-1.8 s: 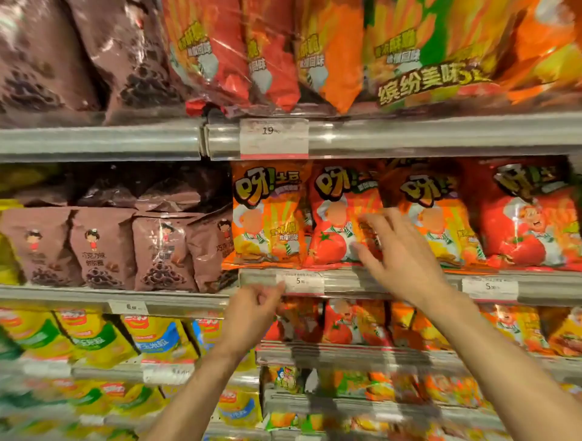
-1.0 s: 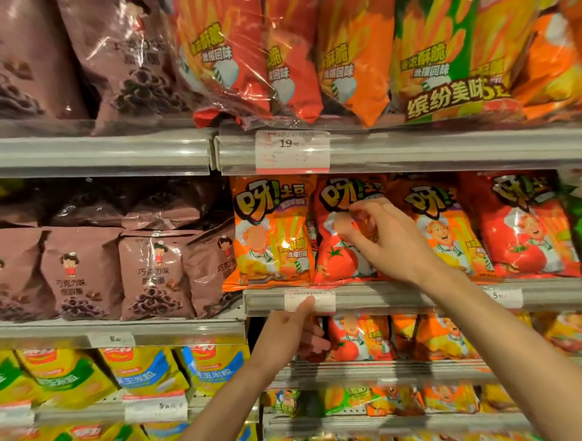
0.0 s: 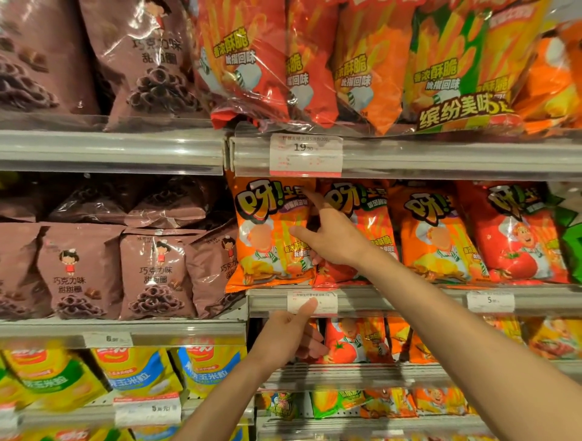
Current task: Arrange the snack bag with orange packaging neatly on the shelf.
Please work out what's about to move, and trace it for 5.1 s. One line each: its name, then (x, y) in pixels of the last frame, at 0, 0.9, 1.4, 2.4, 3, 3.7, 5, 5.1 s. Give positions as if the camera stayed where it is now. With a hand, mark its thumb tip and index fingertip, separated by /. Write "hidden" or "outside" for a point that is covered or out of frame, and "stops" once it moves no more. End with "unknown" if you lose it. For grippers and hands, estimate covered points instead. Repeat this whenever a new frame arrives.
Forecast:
red tomato snack bag: (360, 223) (352, 234) stops
left hand: (315, 297)/(324, 343) (325, 297)/(336, 334) (323, 297)/(332, 333) (320, 319)/(330, 336) (411, 354)/(405, 339) (480, 316)/(488, 319) (492, 299)/(497, 319) (493, 299)/(499, 320)
right hand: (291, 227)/(308, 199) (365, 227)/(387, 215) (359, 245)/(378, 206) (374, 331)/(390, 291) (506, 387)/(507, 350) outside (459, 240)/(462, 204) (461, 240)/(467, 203)

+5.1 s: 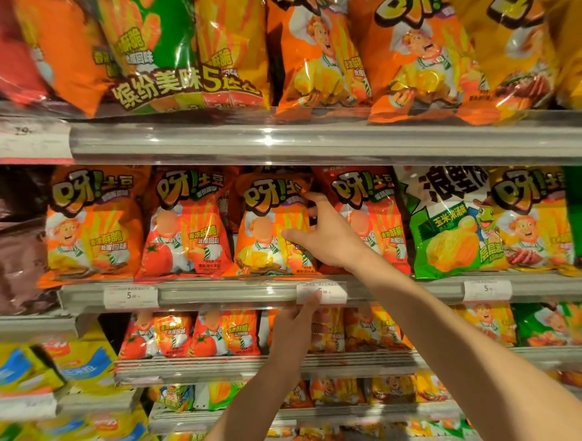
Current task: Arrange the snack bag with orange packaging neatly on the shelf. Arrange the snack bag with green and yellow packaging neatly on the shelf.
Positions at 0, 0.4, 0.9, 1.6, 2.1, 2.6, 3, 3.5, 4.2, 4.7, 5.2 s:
red tomato snack bag: (367, 215) (367, 215) (367, 215) (367, 215) (366, 219) (356, 221) (356, 220) (357, 217) (355, 215) (360, 213) (360, 213)
left hand: (319, 290)/(328, 311) (319, 290)/(329, 313) (320, 291)/(329, 316) (319, 293)/(330, 316) (330, 292)/(338, 307) (330, 290)/(338, 303) (330, 291)/(338, 307) (331, 291)/(340, 308) (326, 289)/(340, 309) (343, 334)/(334, 322) (439, 359)/(420, 344)
right hand: (282, 229)/(307, 191) (274, 230)/(306, 192) (287, 227)/(314, 191) (287, 226)/(300, 195) (364, 233)/(386, 208) (363, 216)/(396, 198) (362, 216)/(388, 205) (382, 199)/(392, 202) (387, 203)/(396, 201) (385, 365)/(393, 322) (549, 383)/(537, 359)

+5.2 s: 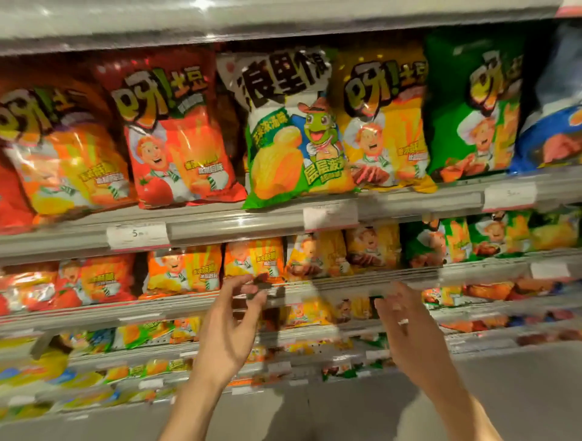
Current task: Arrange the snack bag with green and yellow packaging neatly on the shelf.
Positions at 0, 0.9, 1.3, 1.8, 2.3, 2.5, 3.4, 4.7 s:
green and white frog snack bag: (288, 127) (288, 127) (288, 127) (283, 134) (277, 133) stops
left hand: (265, 291)/(255, 278) (327, 213)/(335, 224) (325, 214)/(336, 226) (325, 212)/(335, 229) (325, 212)/(334, 231) (326, 212)/(334, 229) (332, 211)/(351, 236) (341, 232)/(344, 242)
right hand: (379, 304)/(390, 280) (417, 199)/(421, 175) (354, 139)/(361, 110) (272, 131)/(314, 108) (266, 138)/(314, 105) (269, 129)/(321, 80) (390, 102)/(410, 99) (405, 207)/(422, 163)

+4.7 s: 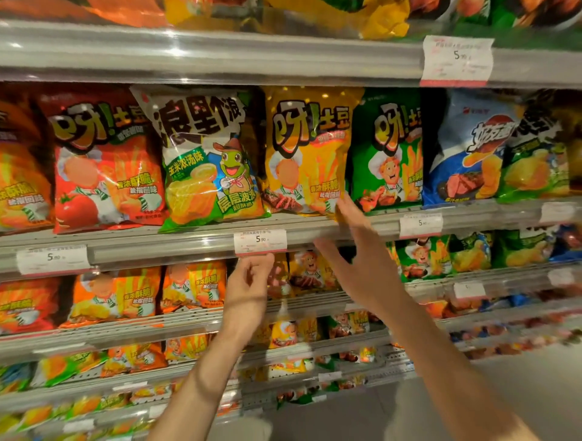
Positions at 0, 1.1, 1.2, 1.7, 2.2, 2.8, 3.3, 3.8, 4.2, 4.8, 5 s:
blue chip bag: (469, 150) (469, 150) (469, 150) (469, 150) (469, 150) (469, 150) (469, 150) (466, 153) (468, 151) (458, 153) (458, 153)
left hand: (271, 256)/(274, 266) (413, 238)/(416, 246) (416, 231)/(420, 240) (415, 223)/(414, 238) (415, 223)/(420, 239) (415, 223)/(418, 239) (414, 226)/(422, 242) (429, 222)/(450, 242) (429, 222)/(442, 239) stops
right hand: (318, 235)/(338, 195) (488, 256)/(487, 236) (491, 249)/(491, 229) (461, 180)/(456, 166) (407, 143)/(403, 140) (407, 145)/(408, 136) (468, 158)/(461, 146) (473, 170)/(487, 149) (473, 162)/(495, 147) (464, 163)/(476, 148) (470, 161)/(483, 145)

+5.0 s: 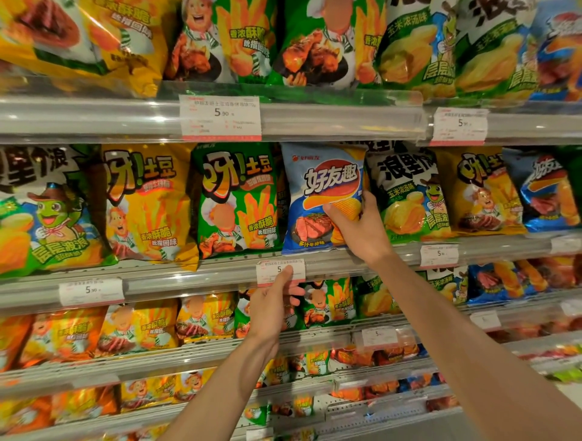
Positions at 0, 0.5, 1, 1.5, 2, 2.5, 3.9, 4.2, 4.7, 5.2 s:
yellow potato snack bag: (480, 192) (480, 192) (480, 192) (480, 192) (480, 192) (480, 192) (480, 192) (480, 192) (478, 192) (466, 193)
left hand: (288, 266)/(304, 288) (281, 301)/(284, 297) (328, 329)/(321, 317) (437, 302)/(440, 294) (441, 262)/(444, 271) (441, 254)/(453, 270) (442, 253)/(452, 270) (439, 254)/(449, 269) (445, 254)/(456, 268) (447, 254)/(456, 266)
right hand: (327, 206)/(351, 189) (338, 308)/(356, 272) (396, 331)/(400, 309) (497, 309)/(484, 294) (512, 261)/(510, 250) (470, 209)/(469, 191) (419, 194)/(422, 180) (444, 196)/(442, 174) (495, 184)/(495, 178) (487, 184)/(478, 182)

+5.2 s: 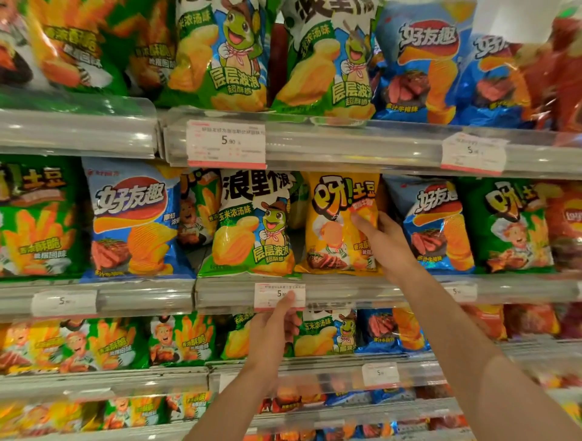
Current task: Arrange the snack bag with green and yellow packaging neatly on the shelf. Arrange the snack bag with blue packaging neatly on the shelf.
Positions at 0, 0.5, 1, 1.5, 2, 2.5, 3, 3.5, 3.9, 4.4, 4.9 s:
blue chip bag: (434, 225) (434, 225) (434, 225) (434, 225) (434, 225) (434, 225) (434, 225) (434, 225) (426, 226) (421, 224) (434, 223)
left hand: (292, 294)/(301, 311) (290, 293)/(300, 310) (290, 320)/(294, 323) (356, 369)/(343, 346) (456, 340)/(444, 327) (453, 299)/(455, 309) (457, 289)/(466, 308) (461, 288)/(475, 309) (461, 288)/(485, 317) (459, 290)/(469, 316) (459, 289)/(474, 318)
right hand: (352, 214)/(354, 211) (356, 214)/(366, 208) (349, 334)/(372, 294) (423, 380)/(423, 348) (539, 345)/(524, 324) (501, 293)/(496, 285) (478, 279)/(487, 287) (495, 255)/(493, 250) (438, 225)/(457, 195) (433, 226)/(451, 194) (455, 230)/(466, 194)

